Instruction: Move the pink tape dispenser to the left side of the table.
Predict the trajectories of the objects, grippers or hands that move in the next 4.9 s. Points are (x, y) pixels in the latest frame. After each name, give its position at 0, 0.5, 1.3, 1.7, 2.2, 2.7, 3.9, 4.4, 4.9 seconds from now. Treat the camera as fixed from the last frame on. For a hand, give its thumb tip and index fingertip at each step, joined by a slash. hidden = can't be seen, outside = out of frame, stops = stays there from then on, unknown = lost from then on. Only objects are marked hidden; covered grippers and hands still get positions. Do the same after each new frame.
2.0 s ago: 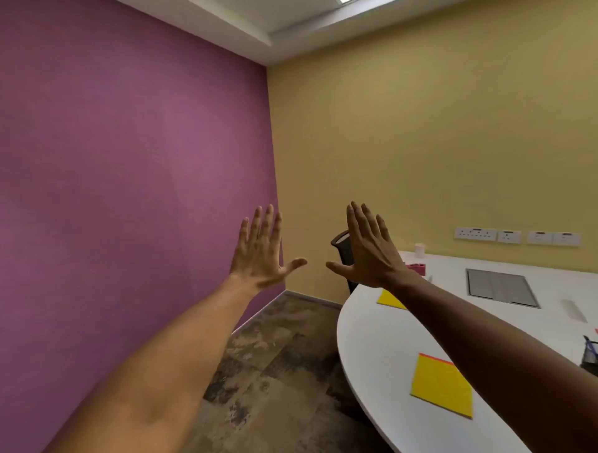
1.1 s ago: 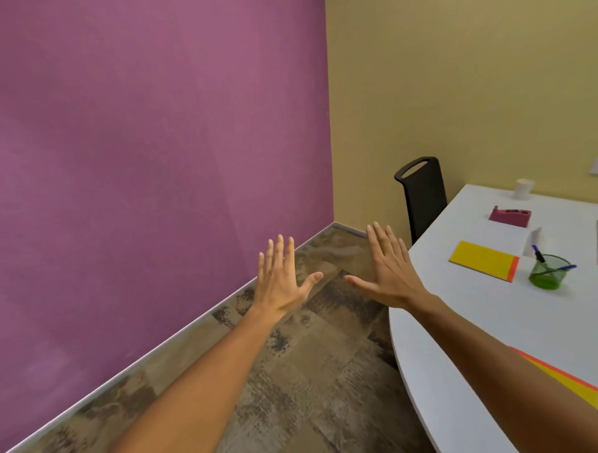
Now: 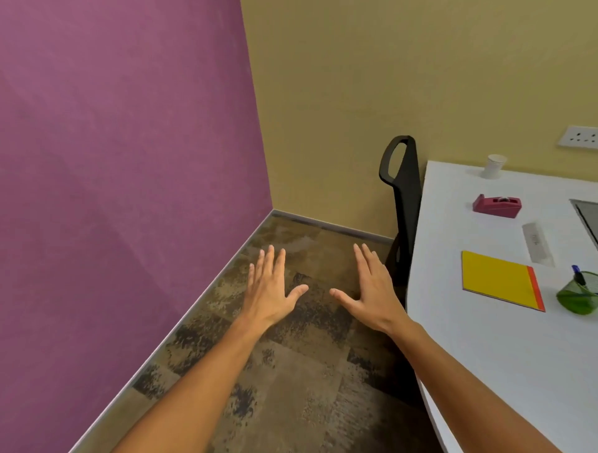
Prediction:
pink tape dispenser: (497, 206) (497, 206) (497, 206) (497, 206) (497, 206) (497, 206) (501, 214) (499, 225) (500, 227)
left hand: (306, 282)/(279, 246) (306, 221)/(289, 197) (312, 153)/(308, 138) (363, 133)/(370, 116) (438, 133)/(452, 118) (478, 169)/(493, 159) (485, 206)/(512, 198) (483, 207)/(515, 209) (498, 204)/(513, 209)
right hand: (330, 287)/(355, 243) (324, 212)/(342, 185) (320, 145)/(338, 129) (363, 125)/(388, 112) (441, 158)/(472, 159) (477, 176)/(509, 181) (476, 180)/(499, 188) (496, 180)/(517, 190) (507, 181)/(530, 189)

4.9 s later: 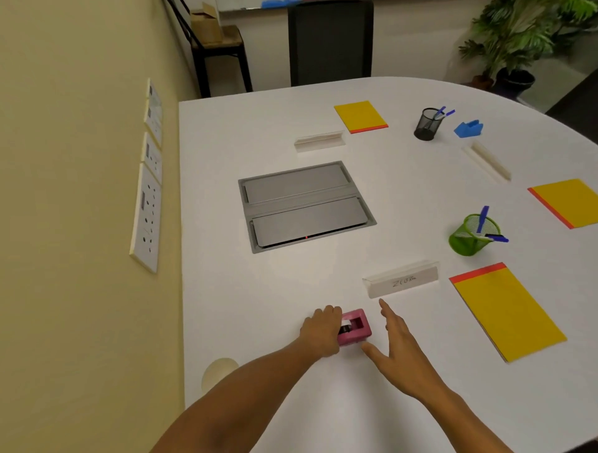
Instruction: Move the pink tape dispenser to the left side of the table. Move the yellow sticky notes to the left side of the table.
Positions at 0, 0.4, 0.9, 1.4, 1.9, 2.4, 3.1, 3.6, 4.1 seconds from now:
pink tape dispenser: (344, 330) (299, 298) (236, 275) (225, 275) (212, 277) stops
yellow notepad with red edge: (506, 310) (506, 310) (506, 310) (506, 310) (506, 310) (506, 310) (506, 310) (495, 320) (468, 322)
left hand: (330, 343)/(332, 318) (290, 307)/(291, 284) (232, 279)/(233, 260) (219, 279)/(224, 255) (287, 276)/(279, 256) (344, 297)/(328, 281) (353, 290)/(343, 273) stops
right hand: (357, 340)/(378, 298) (294, 326)/(308, 286) (257, 290)/(266, 254) (269, 280)/(285, 250) (284, 275)/(299, 248) (401, 296)/(415, 276) (473, 297)/(518, 281) (480, 305)/(529, 302) (486, 306)/(493, 305)

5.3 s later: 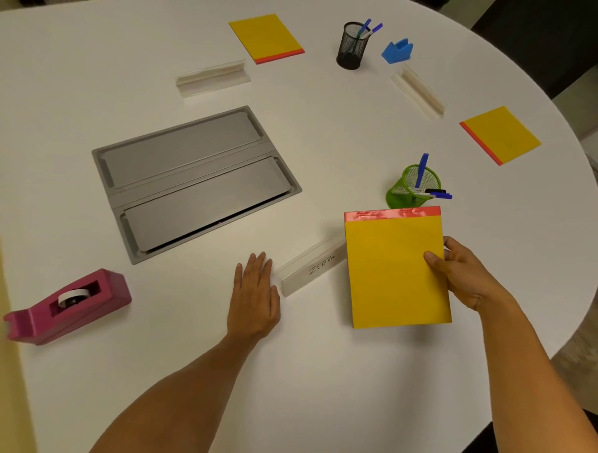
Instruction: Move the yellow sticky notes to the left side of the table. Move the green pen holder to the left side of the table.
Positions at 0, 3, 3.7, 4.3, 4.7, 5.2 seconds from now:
yellow notepad with red edge: (397, 268) (54, 234) stops
left hand: (276, 282)/(269, 263) (237, 293)/(221, 266) (292, 307)/(270, 272) outside outside outside
right hand: (426, 249)/(424, 238) (165, 217)/(168, 199) (355, 319)/(356, 275) outside outside outside

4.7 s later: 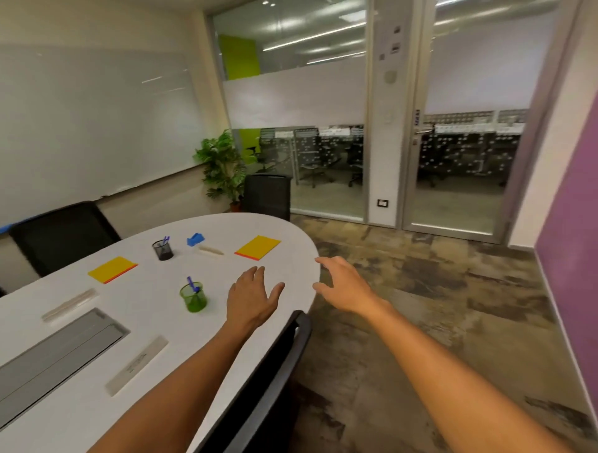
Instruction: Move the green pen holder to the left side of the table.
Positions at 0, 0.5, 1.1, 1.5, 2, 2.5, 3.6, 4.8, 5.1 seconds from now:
yellow notepad with red edge: (257, 248) (257, 248) (257, 248) (257, 248) (257, 248) (257, 248) (258, 254) (215, 271) (200, 276)
green mesh pen holder: (193, 297) (193, 297) (193, 297) (193, 297) (193, 297) (193, 297) (190, 295) (124, 333) (88, 370)
left hand: (282, 283)/(262, 268) (329, 263)/(311, 250) (309, 238)/(293, 235) (281, 236)/(263, 235) (244, 248)/(220, 249) (207, 275)/(179, 279) (197, 292)/(174, 291) (136, 330)/(100, 332) (104, 364)/(62, 371)
right hand: (316, 283)/(320, 257) (368, 267)/(371, 247) (326, 238)/(326, 226) (308, 231)/(304, 223) (276, 238)/(269, 231) (253, 252)/(247, 247) (248, 257)/(233, 262) unknown

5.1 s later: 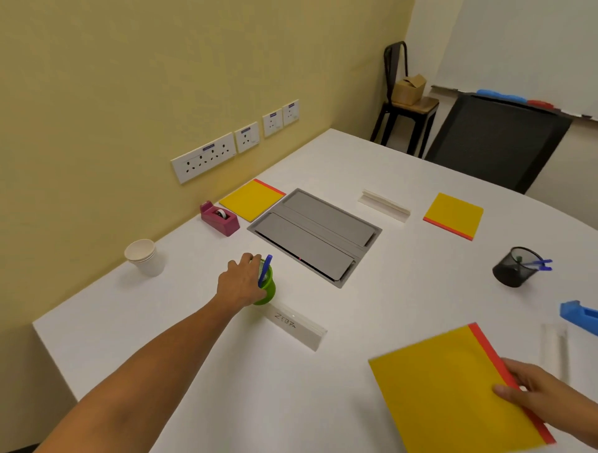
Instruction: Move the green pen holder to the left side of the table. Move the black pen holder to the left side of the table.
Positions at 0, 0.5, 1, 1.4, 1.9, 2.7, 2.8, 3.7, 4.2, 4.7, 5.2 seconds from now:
yellow notepad with red edge: (455, 394) (356, 276) (322, 241) (305, 230) (296, 221) (282, 215) (273, 204) (257, 196) (262, 199) (266, 198) (255, 193)
green mesh pen holder: (261, 284) (221, 262) (214, 243) (207, 233) (204, 230) (198, 226) stops
left hand: (265, 298)/(257, 261) (225, 268)/(216, 242) (218, 245)/(209, 230) (211, 233)/(200, 216) (224, 209)/(216, 202) (270, 226)/(266, 222) (267, 220)/(263, 216) (275, 198)/(280, 206) (275, 219)/(268, 210) (271, 210)/(270, 208) (270, 199)/(272, 201)
right hand: (476, 373)/(467, 361) (382, 275)/(385, 263) (340, 243)/(348, 237) (317, 237)/(321, 233) (300, 234)/(303, 227) (320, 261)/(326, 256) (349, 282)/(359, 274) (366, 305)/(375, 297) (359, 301)/(362, 287) (357, 298)/(362, 289) (358, 298)/(365, 292)

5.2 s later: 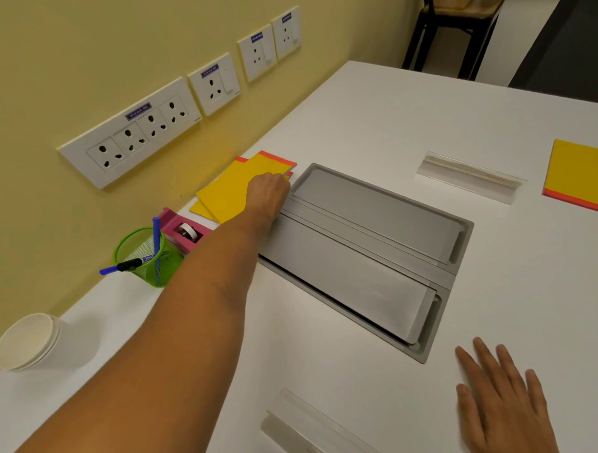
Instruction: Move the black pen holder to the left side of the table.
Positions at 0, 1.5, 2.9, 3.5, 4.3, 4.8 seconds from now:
left hand: (269, 192)/(274, 193) (260, 213)/(259, 199) (513, 360)/(490, 317) (518, 363)/(486, 316) (516, 362)/(488, 314) (516, 360)/(490, 313)
right hand: (466, 384)/(467, 356) (464, 383)/(463, 357) (516, 388)/(517, 348) outside outside outside

